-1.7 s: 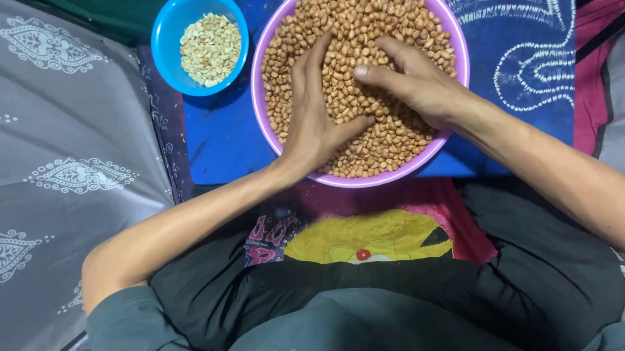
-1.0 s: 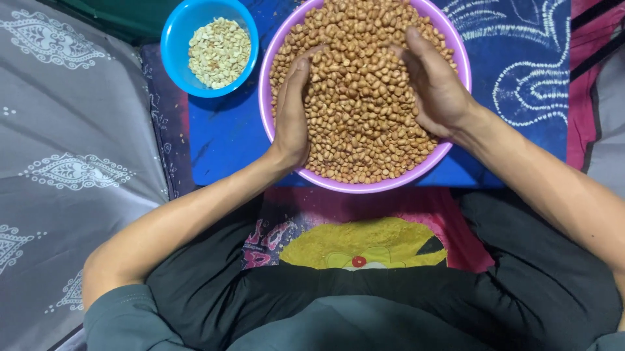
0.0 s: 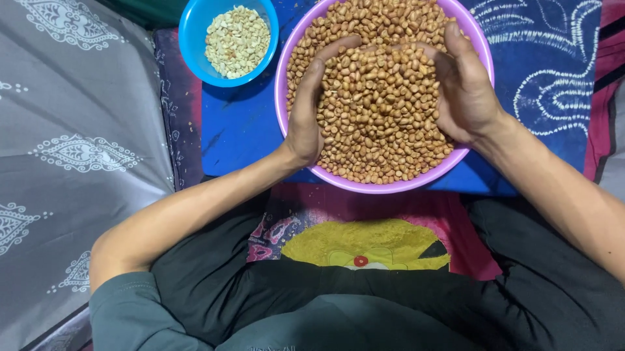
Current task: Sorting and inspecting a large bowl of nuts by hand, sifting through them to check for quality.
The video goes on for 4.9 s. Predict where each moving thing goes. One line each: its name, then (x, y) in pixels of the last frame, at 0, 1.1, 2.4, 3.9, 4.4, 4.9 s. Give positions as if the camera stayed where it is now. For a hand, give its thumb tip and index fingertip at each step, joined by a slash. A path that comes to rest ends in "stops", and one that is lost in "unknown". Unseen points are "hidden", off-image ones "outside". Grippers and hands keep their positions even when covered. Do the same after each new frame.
brown peanuts: (379, 86) (387, 85) (369, 103) (394, 87) (380, 86) (362, 101)
left hand: (321, 72)/(355, 41) (327, 88)/(376, 83) (333, 72)/(347, 45) (332, 141)/(341, 94) (323, 142)/(333, 92) (319, 139)/(333, 94)
right hand: (455, 29)/(382, 46) (457, 74)/(397, 108) (364, 97)/(359, 81) (360, 145)/(360, 140) (343, 140)/(353, 139) (374, 94)/(376, 97)

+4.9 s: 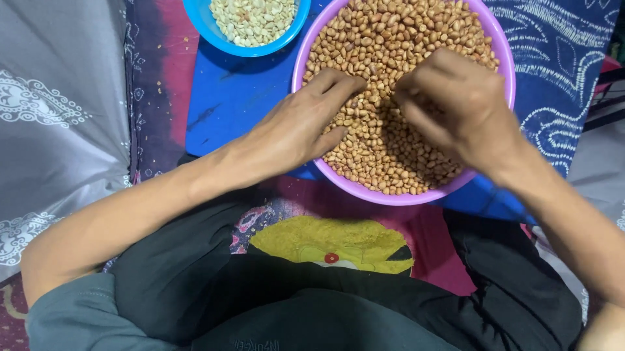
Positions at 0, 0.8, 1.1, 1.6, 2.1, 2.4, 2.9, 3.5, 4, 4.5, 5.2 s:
brown peanuts: (391, 88) (391, 88) (391, 88) (408, 92) (424, 102) (409, 98) (410, 90) (427, 95) (419, 95) (423, 87) (416, 94)
left hand: (336, 127)/(362, 82) (345, 122)/(356, 80) (344, 99)/(349, 46) (396, 80)/(373, 30) (386, 84)/(381, 53) (379, 129)/(359, 56) (379, 98)/(390, 37) (388, 101)/(404, 86) (359, 201)/(376, 186) (391, 128)/(411, 106) (426, 133)/(389, 58)
right hand: (403, 91)/(404, 94) outside (465, 38)/(465, 36) (441, 50)/(416, 67) (437, 48)/(439, 66) (464, 65)/(456, 54) (437, 44)/(403, 63) (475, 64)/(426, 79) (410, 199)/(417, 204) (424, 120)/(406, 102) (449, 67)/(435, 94)

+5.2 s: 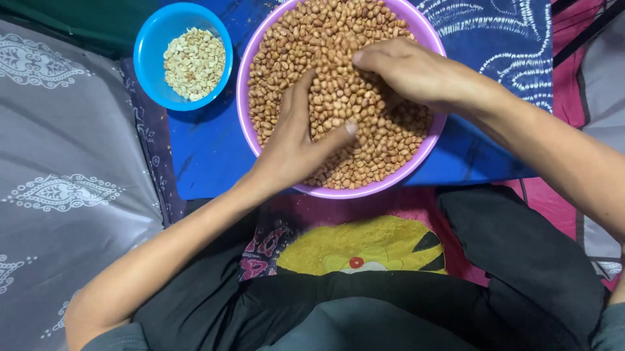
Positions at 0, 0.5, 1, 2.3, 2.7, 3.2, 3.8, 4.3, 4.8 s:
left hand: (355, 126)/(311, 68) (293, 88)/(306, 68) (346, 158)/(309, 69) (348, 153)/(345, 84) (324, 139)/(322, 103) (344, 188)/(355, 167) (320, 200)/(334, 189) (323, 164)/(338, 149) (323, 145)/(340, 129)
right hand: (364, 57)/(364, 85) (322, 69)/(323, 80) (353, 55)/(355, 75) (364, 67)/(368, 88) (355, 59)/(356, 64) (388, 165)/(375, 163) (402, 192)/(380, 188) (408, 139)/(374, 140) (385, 128)/(346, 123)

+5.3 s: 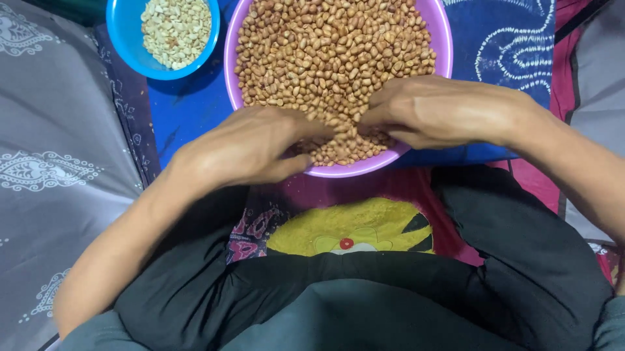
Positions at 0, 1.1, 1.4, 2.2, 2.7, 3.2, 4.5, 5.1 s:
left hand: (297, 163)/(326, 129) (295, 108)/(306, 103) (289, 157)/(305, 149) (313, 155)/(331, 148) (260, 117)/(273, 112) (309, 100)/(330, 57) (312, 153)/(332, 150) (277, 90)/(306, 72)
right hand: (395, 137)/(376, 134) (400, 105)/(351, 97) (387, 145)/(380, 144) (372, 153)/(347, 146) (441, 116)/(412, 109) (388, 79)/(342, 75) (371, 156)/(343, 143) (384, 97)/(349, 90)

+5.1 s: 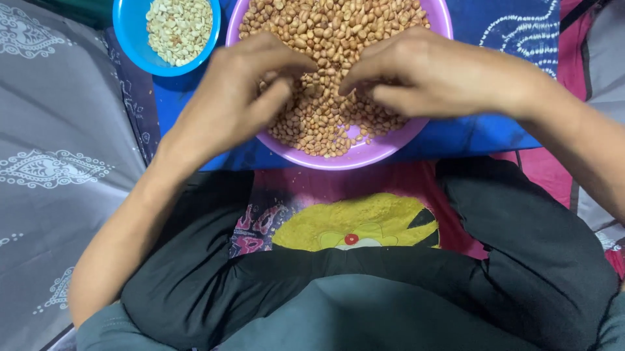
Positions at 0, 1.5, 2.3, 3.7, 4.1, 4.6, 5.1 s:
brown peanuts: (332, 66) (311, 73) (343, 65) (309, 66) (309, 66) (312, 71) (315, 52)
left hand: (277, 85)/(306, 67) (270, 55)/(271, 19) (286, 68)/(284, 28) (309, 94)/(291, 95) (289, 70)/(282, 46) (277, 58)/(255, 5) (264, 55)/(263, 12)
right hand: (385, 92)/(350, 85) (337, 78)/(330, 80) (345, 150)/(343, 151) (179, 22)/(183, 18) outside (299, 86)/(292, 38) (322, 115)/(307, 84)

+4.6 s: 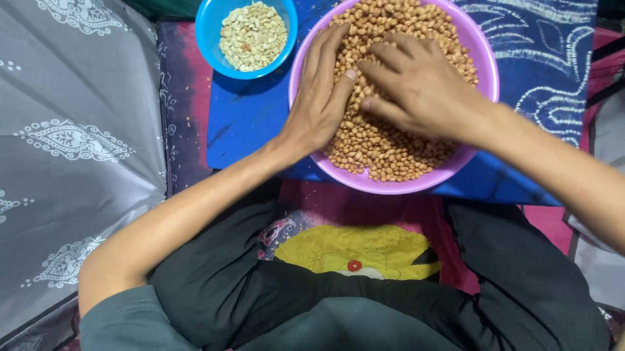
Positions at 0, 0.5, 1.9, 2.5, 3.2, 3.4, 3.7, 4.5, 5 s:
brown peanuts: (386, 93) (396, 77) (395, 93) (381, 94) (398, 95) (400, 96) (399, 98) (389, 98) (389, 98)
left hand: (349, 75)/(343, 27) (346, 71)/(351, 34) (331, 98)/(344, 62) (322, 82)/(333, 48) (319, 81)/(329, 50) (319, 81)/(330, 50) (321, 81)/(329, 50) (327, 81)/(335, 55) (361, 100)/(358, 82)
right hand: (364, 103)/(362, 61) (378, 133)/(370, 103) (359, 121)/(357, 110) (399, 87)/(383, 80) (345, 98)/(352, 97) (340, 99)/(351, 99) (335, 101)/(338, 100) (391, 88)/(385, 77) (274, 24)/(269, 18)

